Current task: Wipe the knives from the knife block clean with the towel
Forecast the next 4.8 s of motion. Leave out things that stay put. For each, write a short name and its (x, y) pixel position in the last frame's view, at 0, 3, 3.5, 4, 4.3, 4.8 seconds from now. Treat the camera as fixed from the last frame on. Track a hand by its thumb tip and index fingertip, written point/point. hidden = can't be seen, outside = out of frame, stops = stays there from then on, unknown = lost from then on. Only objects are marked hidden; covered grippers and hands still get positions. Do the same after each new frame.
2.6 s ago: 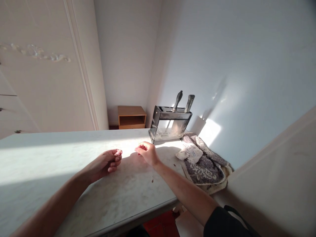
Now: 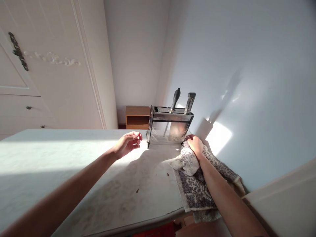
black and clear knife block: (169, 126) (5, 147) outside outside outside outside
brown patterned towel: (198, 179) hidden (129, 189) (109, 193) (113, 199) (110, 217)
left hand: (140, 135)/(138, 138) outside outside outside outside outside

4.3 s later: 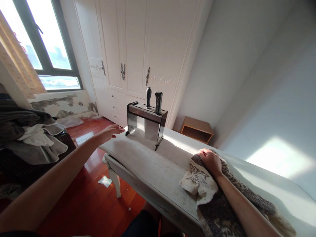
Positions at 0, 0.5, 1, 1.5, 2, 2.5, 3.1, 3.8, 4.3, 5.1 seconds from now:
brown patterned towel: (220, 197) (227, 207) (235, 206) (232, 201) (229, 201) (228, 200) (222, 188) (214, 180) (219, 186) (224, 197)
left hand: (126, 130)/(120, 130) (162, 139)/(157, 148) (199, 149)/(196, 158) (205, 148)/(203, 159) (209, 152)/(208, 166) (208, 153)/(207, 167) (205, 158)/(209, 172) (201, 158)/(209, 171) (204, 162)/(205, 165) (178, 144)/(170, 149)
right hand: (201, 152)/(199, 155) (204, 157)/(201, 156) (205, 159)/(200, 152) (206, 156)/(204, 152) (206, 157)/(207, 156) (207, 159)/(207, 158) (207, 158)/(206, 160) (206, 158)/(204, 159) (210, 156)/(206, 159) (208, 161)/(207, 163)

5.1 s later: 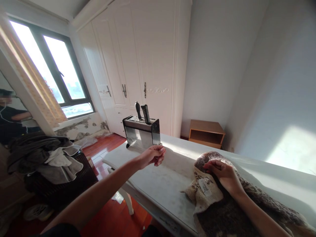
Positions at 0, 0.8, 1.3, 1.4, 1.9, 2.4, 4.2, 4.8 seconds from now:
brown patterned towel: (227, 204) (220, 193) (220, 196) (220, 197) (224, 202) (237, 220) (208, 208) (208, 206)
black-handled cleaver: (147, 120) (147, 120) (146, 115) (145, 116) (137, 84) (193, 108) (212, 158) (212, 153)
left hand: (166, 149)/(162, 155) (148, 120)/(141, 112) (150, 114)/(146, 112) (149, 109)/(145, 107) (145, 66)/(140, 62) (198, 106)/(195, 84) (206, 185)/(206, 166) (210, 175)/(203, 173)
right hand: (204, 164)/(206, 166) (203, 164)/(204, 167) (202, 164)/(202, 168) (202, 164)/(201, 167) (202, 164)/(201, 167) (203, 165)/(202, 165) (226, 155)/(227, 163) (231, 155)/(227, 158)

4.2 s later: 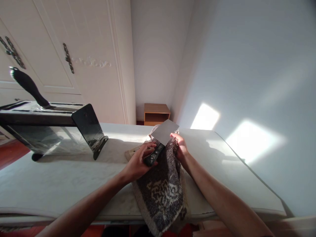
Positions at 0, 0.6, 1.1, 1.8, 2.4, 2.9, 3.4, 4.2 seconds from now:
brown patterned towel: (160, 181) (160, 180) (156, 176) (151, 179) (159, 179) (159, 178) (158, 175) (156, 176)
black-handled cleaver: (161, 138) (161, 133) (155, 129) (159, 137) (157, 138) (156, 133) (156, 135) (156, 140)
left hand: (158, 164)/(157, 147) (161, 154)/(155, 154) (155, 152)/(151, 154) (147, 159)/(148, 158) (150, 157)/(148, 159) (151, 154)/(149, 154) (145, 154)/(144, 152) (147, 158)/(146, 155)
right hand: (171, 132)/(172, 138) (174, 131)/(172, 134) (165, 140)/(165, 130) (163, 139)/(164, 138) (175, 132)/(177, 135) (178, 134)/(182, 131) (179, 135)/(183, 127) (166, 140)/(163, 128)

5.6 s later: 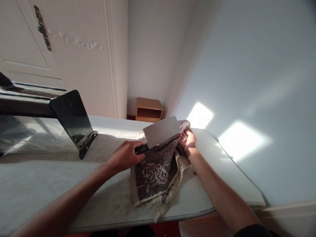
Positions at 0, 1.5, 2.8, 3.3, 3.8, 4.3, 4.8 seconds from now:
brown patterned towel: (160, 168) (143, 185) (145, 184) (150, 175) (147, 179) (144, 188) (144, 189)
black-handled cleaver: (158, 134) (157, 122) (159, 125) (153, 128) (152, 130) (155, 121) (155, 119)
left hand: (142, 154)/(143, 153) (146, 148)/(147, 141) (136, 146)/(139, 134) (132, 139)/(131, 137) (132, 139)/(130, 136) (135, 139)/(133, 135) (148, 142)/(139, 138)
right hand: (185, 129)/(183, 127) (160, 137)/(160, 133) (177, 134)/(177, 135) (184, 129)/(182, 130) (172, 132)/(177, 129) (161, 138)/(163, 132) (160, 140)/(161, 134)

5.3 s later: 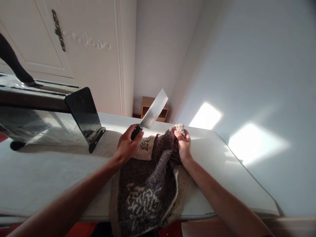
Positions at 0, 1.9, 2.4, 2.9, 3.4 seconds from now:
brown patterned towel: (149, 183) (152, 182) (156, 178) stops
black-handled cleaver: (152, 113) (162, 137) (162, 134) (160, 131) (160, 124)
left hand: (143, 132)/(141, 128) (154, 148)/(157, 144) (153, 144)/(154, 145) (151, 141)/(150, 144) (150, 138)/(149, 140)

